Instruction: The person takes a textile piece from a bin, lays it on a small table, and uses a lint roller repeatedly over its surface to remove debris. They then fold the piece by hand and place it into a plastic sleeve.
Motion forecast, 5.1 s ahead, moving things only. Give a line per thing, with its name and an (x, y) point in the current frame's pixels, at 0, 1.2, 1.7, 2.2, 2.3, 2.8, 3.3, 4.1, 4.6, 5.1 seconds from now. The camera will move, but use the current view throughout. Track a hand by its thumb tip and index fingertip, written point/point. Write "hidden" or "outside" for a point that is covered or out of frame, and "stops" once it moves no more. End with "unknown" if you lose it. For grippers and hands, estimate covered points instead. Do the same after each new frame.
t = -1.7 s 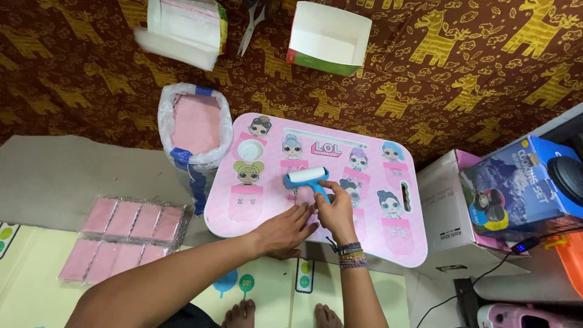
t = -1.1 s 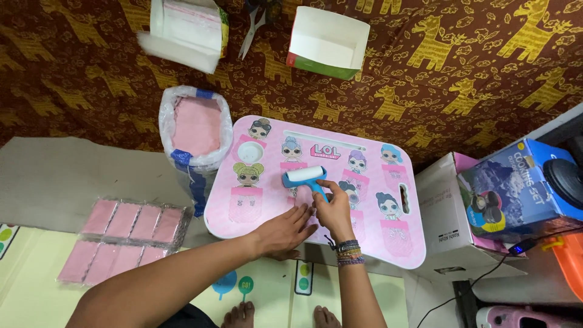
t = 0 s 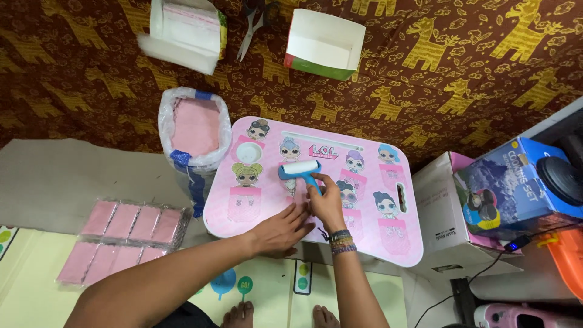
blue lint roller: (303, 174) (317, 220) (312, 195) (308, 180) (308, 180) (311, 166) (325, 185) (337, 60) (332, 55) (323, 76)
left hand: (293, 251)/(313, 223) (286, 269)/(313, 248) (297, 251)/(311, 220) (294, 252)/(310, 222) (294, 252)/(312, 221) (290, 245)/(310, 217) (275, 252)/(295, 220) (272, 217)/(283, 201) (271, 217)/(283, 201) (266, 241)/(283, 200)
right hand: (310, 187)/(311, 176) (321, 237)/(325, 223) (316, 211)/(320, 201) (311, 194)/(315, 184) (311, 193)/(315, 183) (312, 179)/(314, 177) (339, 183)/(329, 183) (329, 84)/(324, 82) (324, 82)/(319, 76) (330, 80)/(313, 88)

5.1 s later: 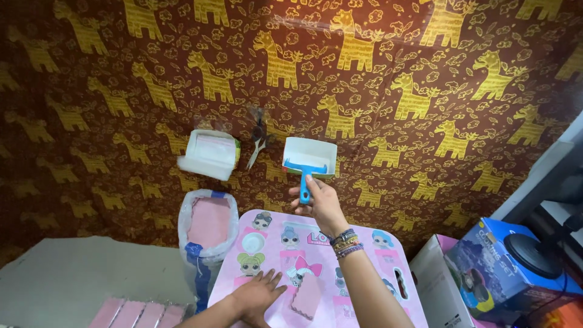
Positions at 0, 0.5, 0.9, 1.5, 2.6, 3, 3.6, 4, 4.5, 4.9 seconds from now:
small pink cloth: (307, 296) (307, 296) (307, 296) (307, 296) (307, 296) (307, 296) (307, 296) (302, 309) (318, 307) (331, 291)
clear plastic sleeve: hidden hidden hidden hidden (318, 288) (311, 260) (303, 263) (299, 268) (298, 263) (314, 263)
left hand: outside/(283, 284) outside/(280, 291) (252, 254)/(254, 246) (197, 179)/(211, 160) (310, 298)/(311, 299) (293, 261)/(294, 255) (293, 265)/(294, 266) (289, 260)/(291, 259) (286, 260)/(289, 259) (293, 259)/(297, 259)
right hand: (310, 177)/(300, 183) (349, 241)/(336, 242) outside/(360, 326) (364, 309)/(356, 301) (339, 271)/(326, 273) (334, 280)/(332, 282) (344, 260)/(335, 268) (315, 311)/(304, 296) (327, 313)/(323, 295) (332, 292)/(325, 265)

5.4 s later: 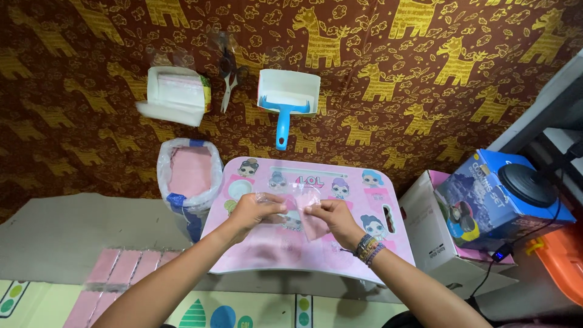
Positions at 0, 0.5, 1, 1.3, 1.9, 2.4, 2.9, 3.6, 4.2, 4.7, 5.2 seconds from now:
small pink cloth: (313, 220) (316, 214) (326, 211) (320, 210) (310, 205) (302, 209) (295, 209) (296, 212) (294, 213) stops
clear plastic sleeve: (291, 202) (288, 209) (286, 207) (287, 208) (287, 208) (289, 207) (292, 205) (300, 210) stops
left hand: (280, 206)/(282, 204) (279, 203)/(283, 207) (275, 200)/(279, 204) (279, 202)/(281, 207) (282, 204)/(283, 206) (286, 206)/(287, 205) (288, 208)/(291, 202) (293, 214)/(300, 205) stops
right hand: (309, 209)/(307, 214) (319, 203)/(312, 209) (331, 210)/(334, 204) (325, 212)/(327, 200) (327, 192)/(319, 194) (316, 206)/(311, 199) (314, 209)/(308, 202) (317, 209)/(309, 203) (317, 207)/(312, 202) (315, 210)/(321, 209) (314, 215)/(306, 214)

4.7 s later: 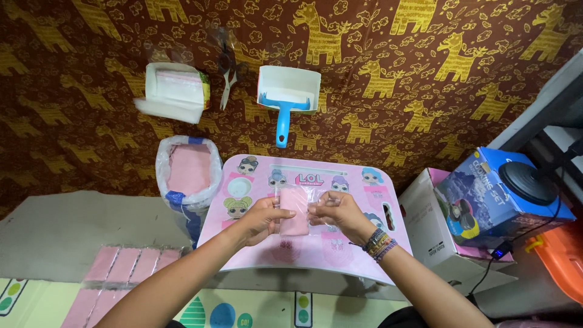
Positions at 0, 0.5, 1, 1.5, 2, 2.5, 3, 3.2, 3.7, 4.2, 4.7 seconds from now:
small pink cloth: (293, 211) (293, 213) (289, 211) (285, 196) (301, 207) (305, 211) (297, 209) (295, 205) (292, 205) (296, 212) (298, 215)
clear plastic sleeve: (301, 210) (301, 212) (298, 208) (298, 191) (308, 196) (304, 207) (297, 204) (295, 197) (292, 193) (296, 205) (298, 212)
left hand: (292, 211)/(296, 202) (292, 212)/(297, 202) (293, 214)/(296, 207) (285, 205)/(283, 204) (283, 212)/(303, 197) (293, 217)/(284, 188) (286, 201)/(291, 198) (280, 194)/(288, 193) (278, 192)/(287, 191) (285, 198)/(293, 198) (287, 201)/(294, 198)
right hand: (315, 208)/(320, 206) (313, 212)/(306, 211) (312, 216)/(303, 208) (333, 190)/(326, 190) (311, 202)/(309, 191) (315, 213)/(310, 209) (319, 199)/(312, 196) (320, 202)/(317, 202) (315, 208)/(316, 210) (319, 201)/(311, 195) (316, 204)/(307, 200)

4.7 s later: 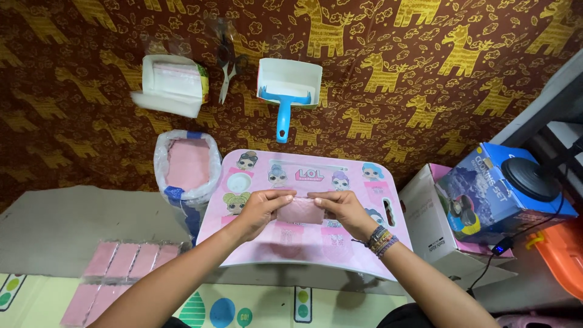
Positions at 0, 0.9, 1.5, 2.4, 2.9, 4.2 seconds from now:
small pink cloth: (300, 211) (301, 211) (300, 209) (300, 201) (302, 195) (304, 201)
clear plastic sleeve: (300, 209) (301, 209) (302, 209) (301, 201) (302, 195) (304, 201)
left hand: (288, 198)/(296, 195) (282, 196)/(288, 194) (277, 196)/(286, 193) (286, 202)/(290, 198) (286, 206)/(289, 192) (285, 198)/(287, 191)
right hand: (318, 201)/(309, 196) (323, 200)/(313, 196) (323, 200)/(320, 199) (322, 208)/(315, 201) (319, 206)/(313, 206) (323, 196)/(317, 187)

